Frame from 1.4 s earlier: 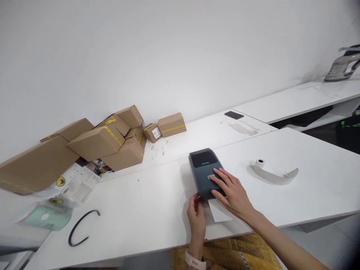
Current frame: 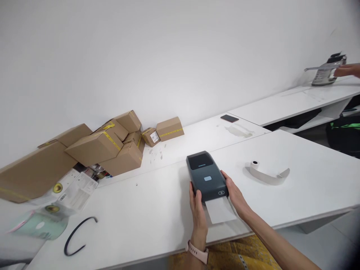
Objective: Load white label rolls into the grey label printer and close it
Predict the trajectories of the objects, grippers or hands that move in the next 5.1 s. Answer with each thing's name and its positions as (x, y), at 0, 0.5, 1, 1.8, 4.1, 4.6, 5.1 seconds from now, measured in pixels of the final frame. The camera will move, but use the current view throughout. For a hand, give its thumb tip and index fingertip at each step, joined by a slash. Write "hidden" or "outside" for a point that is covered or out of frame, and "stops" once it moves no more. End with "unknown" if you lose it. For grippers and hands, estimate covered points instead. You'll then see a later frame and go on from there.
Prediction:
grey label printer: (207, 177) (205, 174) (203, 172) stops
wide white label roll: hidden hidden (202, 171) (202, 171) hidden (270, 157) (266, 158)
left hand: (196, 191)/(190, 182) (185, 175)/(184, 166) (197, 189)/(193, 180) (189, 175)/(184, 171) (191, 166)/(185, 162) stops
right hand: (228, 179)/(221, 170) (216, 166)/(212, 153) (195, 126)/(196, 128) (206, 149)/(203, 146) unknown

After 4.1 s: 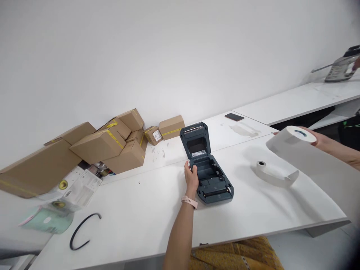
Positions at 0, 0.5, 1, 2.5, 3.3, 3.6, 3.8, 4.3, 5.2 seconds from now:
narrow white label roll: (261, 167) (261, 167) (260, 167) hidden (202, 172) (202, 172) (204, 171) (205, 177) (205, 175)

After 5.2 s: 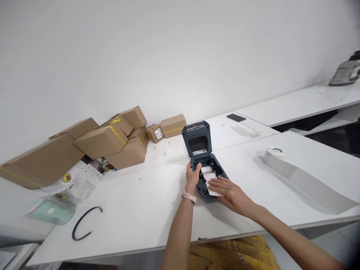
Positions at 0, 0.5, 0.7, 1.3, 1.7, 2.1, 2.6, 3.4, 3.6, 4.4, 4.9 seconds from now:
left hand: (200, 163)/(195, 161) (200, 163)/(194, 161) (200, 165)/(190, 159) (214, 175)/(217, 177) (213, 174)/(215, 179) (214, 177)/(216, 177) (205, 170)/(208, 168) (214, 178)/(212, 172) (214, 179)/(212, 175) (216, 180)/(212, 176) (217, 181)/(212, 176)
right hand: (218, 195)/(207, 189) (214, 191)/(206, 187) (217, 194)/(209, 191) (219, 195)/(209, 190) (217, 194)/(208, 189) (218, 195)/(210, 190) (208, 162)/(208, 156) stops

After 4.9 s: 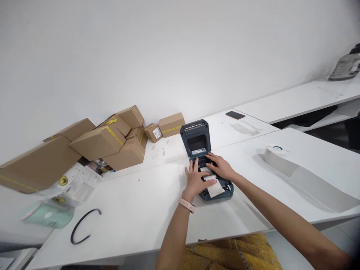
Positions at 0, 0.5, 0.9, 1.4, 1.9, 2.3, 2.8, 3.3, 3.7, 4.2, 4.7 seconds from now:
grey label printer: (206, 167) (207, 167) (206, 168) (209, 175) (210, 176) (210, 176) (210, 176) (209, 175) (209, 176) (208, 173) (208, 170)
left hand: (216, 182)/(212, 177) (198, 165)/(186, 155) (201, 172)/(199, 164) (215, 203)/(222, 201) (213, 200)/(202, 187) (200, 184)/(191, 177) (205, 196)/(194, 184) (200, 198)/(195, 187) (201, 198)/(195, 187) (202, 192)/(190, 179) (207, 197)/(205, 183)
right hand: (207, 164)/(205, 156) (218, 140)/(216, 134) (205, 115)/(197, 121) (223, 175)/(216, 168) (223, 179)/(226, 169) (223, 179)/(226, 170) (221, 188)/(219, 173) (214, 190)/(210, 179) (214, 188)/(211, 179) (219, 182)/(217, 167) (202, 132)/(200, 126)

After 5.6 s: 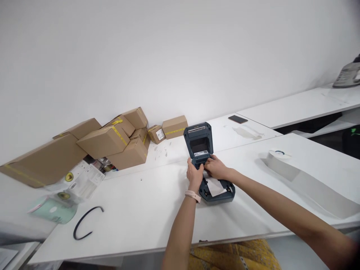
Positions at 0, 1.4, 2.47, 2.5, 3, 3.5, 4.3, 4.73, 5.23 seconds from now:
wide white label roll: (278, 160) (278, 160) (278, 160) (278, 160) (284, 159) (217, 169) (207, 171) stops
narrow white label roll: (208, 174) (247, 164) stops
left hand: (201, 164)/(190, 157) (196, 165)/(189, 158) (198, 165)/(191, 158) (198, 165)/(191, 158) (198, 164)/(191, 158) (197, 165)/(189, 158) (198, 166)/(188, 157) (198, 166)/(188, 158) (198, 166)/(196, 162)
right hand: (209, 171)/(206, 171) (245, 165)/(244, 158) (299, 161)/(285, 154) (299, 163)/(284, 155) (282, 161)/(274, 154) (232, 180)/(214, 164) (214, 179)/(204, 167) (212, 178)/(201, 167) (210, 179)/(199, 165)

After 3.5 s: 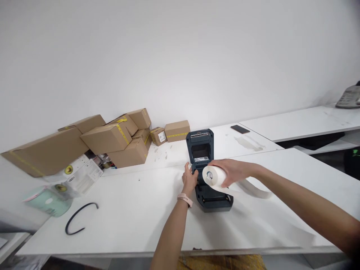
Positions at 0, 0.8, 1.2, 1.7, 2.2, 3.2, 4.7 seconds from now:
wide white label roll: (216, 175) (206, 177) (204, 176) (205, 176) stops
left hand: (196, 170)/(189, 162) (197, 171)/(187, 162) (197, 171)/(187, 162) (197, 171)/(195, 166) (196, 171)/(195, 166) (202, 187)/(195, 178) (221, 219)/(226, 212)
right hand: (230, 188)/(213, 170) (211, 185)/(203, 173) (209, 184)/(199, 173) (207, 185)/(197, 170) (207, 184)/(197, 169) (210, 204)/(201, 194) (209, 126)/(205, 125)

